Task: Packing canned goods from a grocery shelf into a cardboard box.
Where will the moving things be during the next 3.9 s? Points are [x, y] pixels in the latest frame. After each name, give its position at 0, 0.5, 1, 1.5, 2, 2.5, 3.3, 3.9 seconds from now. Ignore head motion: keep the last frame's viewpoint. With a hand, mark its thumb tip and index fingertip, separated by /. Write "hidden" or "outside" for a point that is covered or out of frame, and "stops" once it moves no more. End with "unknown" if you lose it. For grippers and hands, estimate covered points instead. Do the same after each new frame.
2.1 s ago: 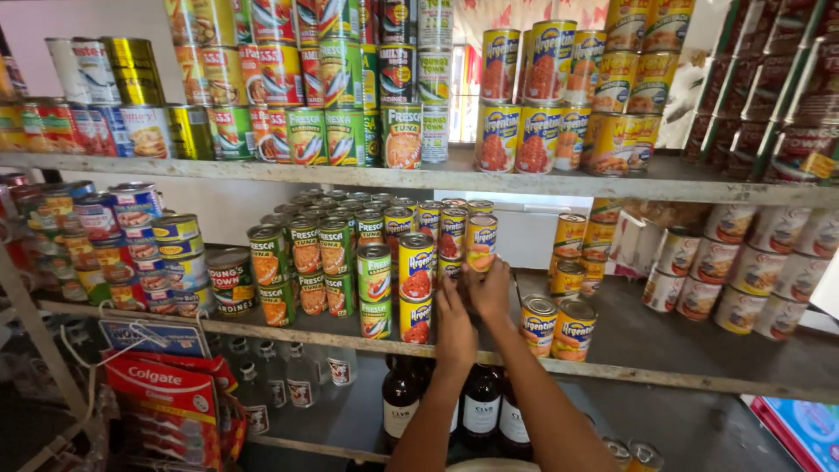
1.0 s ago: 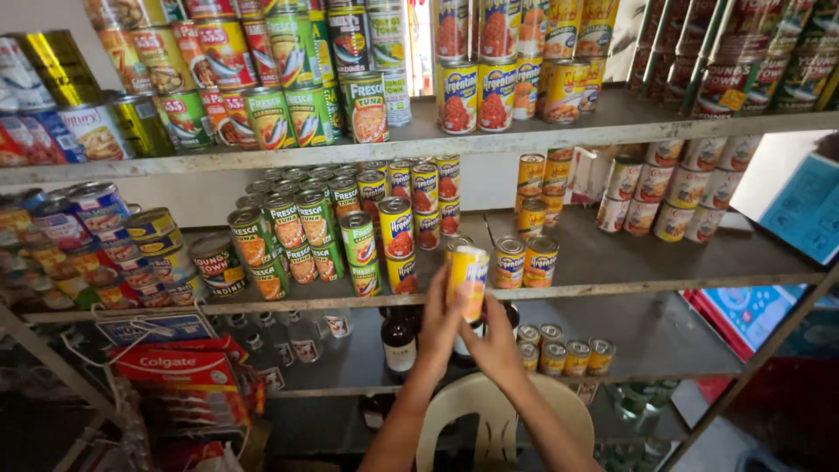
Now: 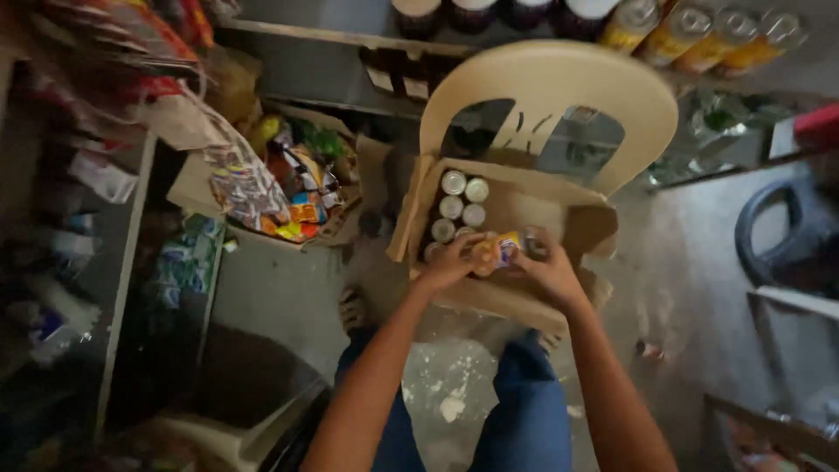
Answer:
yellow Argentina meat loaf can: [501, 250] [500, 231] [487, 253] stops
yellow Argentina meat loaf can: outside outside outside outside outside [555, 194] [517, 197] hidden
left hand: [489, 258]/[483, 236] [484, 277]/[485, 235] [483, 274]/[482, 233] [566, 64]/outside [565, 19]/outside [535, 229]/[540, 178] [496, 255]/[500, 221] [500, 246]/[501, 204]
right hand: [516, 251]/[520, 233] [492, 231]/[511, 209] [498, 242]/[502, 217] outside outside [547, 197]/[555, 173] [518, 213]/[524, 201] [515, 226]/[508, 202]

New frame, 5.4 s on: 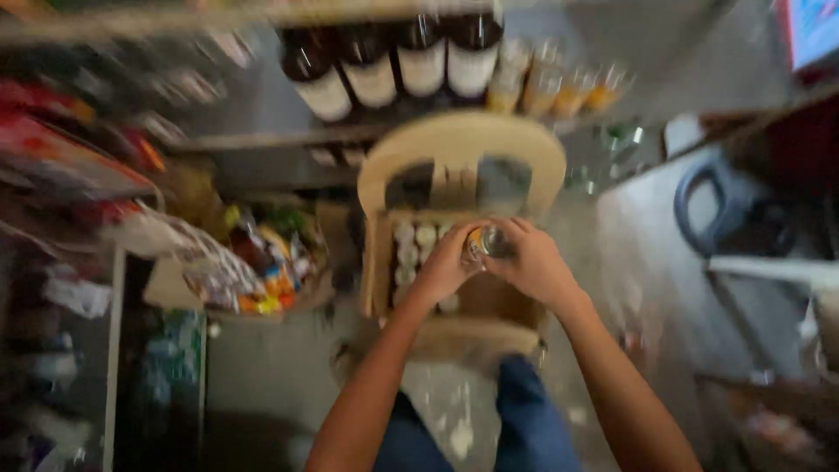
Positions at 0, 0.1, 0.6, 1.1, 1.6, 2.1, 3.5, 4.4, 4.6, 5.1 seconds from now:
yellow Argentina meat loaf can: [482, 244] [492, 262] [477, 287] [475, 286] [473, 308] stops
yellow Argentina meat loaf can: hidden hidden hidden hidden hidden hidden [483, 248] [478, 287] [477, 295] [477, 295]
left hand: [485, 263]/[485, 223] [481, 282]/[471, 248] [469, 303]/[466, 278] [468, 302]/[461, 275] [486, 240]/[479, 204] [539, 56]/outside [464, 285]/[456, 258] [468, 261]/[459, 212] [452, 190]/[438, 136] outside
right hand: [487, 262]/[490, 220] [488, 277]/[494, 240] [486, 284]/[491, 285] [480, 285]/[468, 269] [509, 231]/[509, 200] outside [476, 253]/[492, 232] [469, 260]/[464, 220] [457, 187]/[449, 141] outside

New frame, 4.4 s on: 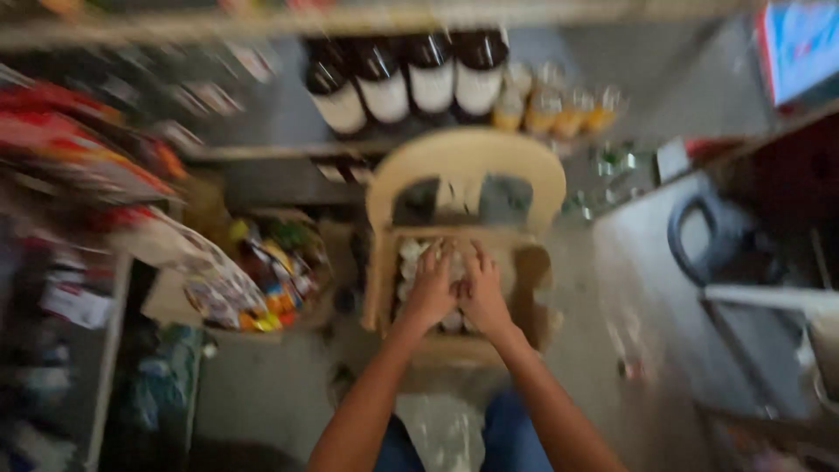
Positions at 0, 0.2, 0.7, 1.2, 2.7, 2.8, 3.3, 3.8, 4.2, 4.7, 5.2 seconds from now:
yellow Argentina corned beef can: outside outside outside outside [466, 280] [475, 291] stops
yellow Argentina corned beef can: outside outside outside outside outside outside outside outside [366, 50] [496, 244] [494, 243]
left hand: [462, 284]/[454, 238] [444, 219]/[431, 171] [311, 9]/outside [290, 31]/[316, 22] [456, 327]/[454, 291] [457, 323]/[453, 286] [388, 169]/[363, 115] [349, 94]/[317, 20] [347, 84]/[377, 79] [465, 243]/[478, 246] [485, 304]/[473, 274]
right hand: [464, 284]/[459, 245] [449, 217]/[441, 177] outside outside [473, 296]/[471, 276] [465, 305]/[474, 269] [395, 162]/[386, 115] [336, 14]/outside [399, 81]/outside [498, 257]/[507, 224] [485, 253]/[505, 231]

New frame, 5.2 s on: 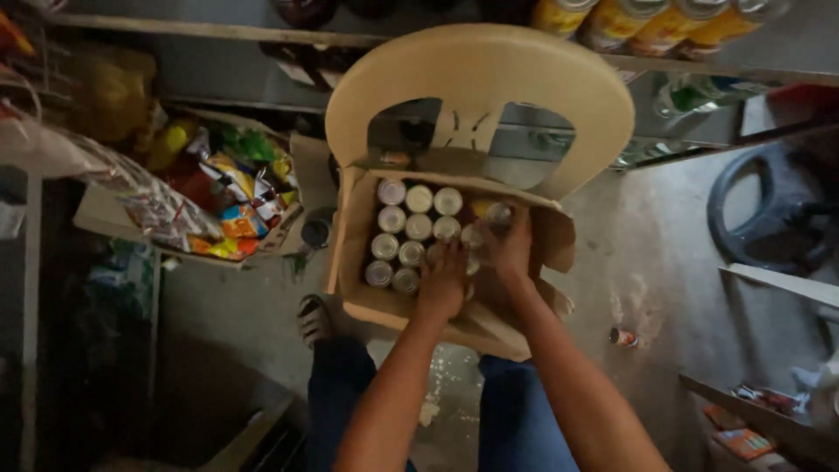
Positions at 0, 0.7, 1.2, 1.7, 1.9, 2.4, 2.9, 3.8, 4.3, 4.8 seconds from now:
yellow Argentina corned beef can: [493, 212] [455, 276] [410, 353] stops
green Fresca sardines can: hidden hidden hidden hidden outside [490, 319] [478, 318] hidden hidden [466, 339]
green Fresca sardines can: outside outside outside outside outside outside outside outside outside [430, 241]
left hand: [471, 280]/[462, 243] [411, 228]/[399, 175] outside outside [259, 62]/outside [457, 320]/[459, 305] [475, 342]/[467, 309] [157, 25]/outside outside [427, 280]/[418, 204]
right hand: [481, 223]/[510, 197] [423, 224]/[419, 186] unknown

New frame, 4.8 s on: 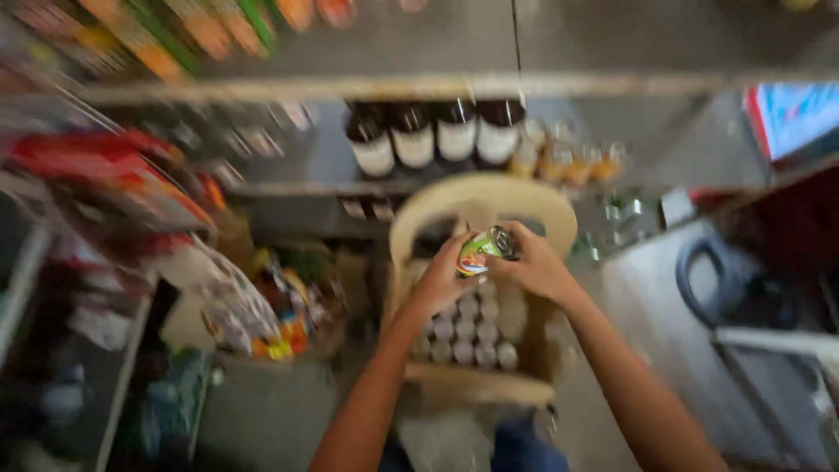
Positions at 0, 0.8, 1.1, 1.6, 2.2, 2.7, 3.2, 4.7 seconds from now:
green Fresca sardines can: [486, 249] [512, 323] [506, 332] hidden hidden hidden hidden hidden
yellow Argentina corned beef can: outside outside outside outside outside outside outside [567, 56]
yellow Argentina corned beef can: outside outside outside outside outside [258, 18] [382, 57] [518, 50]
left hand: [484, 279]/[475, 233] [515, 355]/[500, 329] [497, 314]/[487, 286] [404, 80]/[398, 38] [372, 55]/outside [366, 53]/outside [446, 59]/[404, 12] [396, 35]/outside
right hand: [485, 260]/[494, 230] [506, 333]/[510, 312] [514, 314]/[510, 283] [453, 84]/[452, 47] outside outside outside outside

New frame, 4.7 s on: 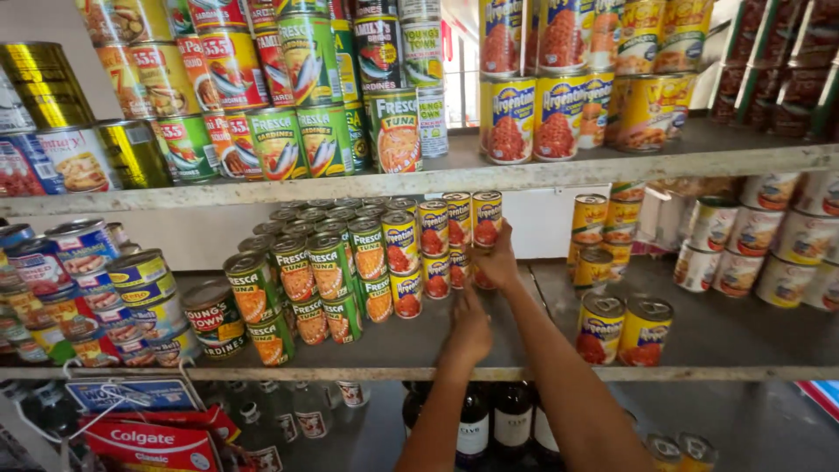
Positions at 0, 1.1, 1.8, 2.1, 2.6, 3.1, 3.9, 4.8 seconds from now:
yellow Argentina corned beef can: [486, 219] [524, 334] [546, 323] stops
yellow Argentina corned beef can: [482, 271] [468, 290] [509, 319] stops
yellow Argentina corned beef can: [400, 243] [400, 243] [400, 243] [418, 242] [436, 304] [444, 311] [456, 322] [456, 322]
yellow Argentina corned beef can: [406, 294] [406, 294] [406, 294] [420, 293] [411, 314] [418, 331] [425, 310] [489, 372]
left hand: [486, 318]/[463, 279] [490, 293]/[453, 256] [452, 314]/[429, 284] [428, 321]/[413, 292] [408, 318]/[410, 291] [419, 344]/[425, 315] [415, 338]/[405, 314] [500, 393]/[484, 359]
right hand: [468, 249]/[499, 219] [501, 325]/[510, 285] [440, 275]/[451, 243] [406, 257]/[433, 225] [430, 317]/[456, 266] [415, 292]/[428, 258] [420, 294]/[428, 269] [555, 400]/[547, 337]

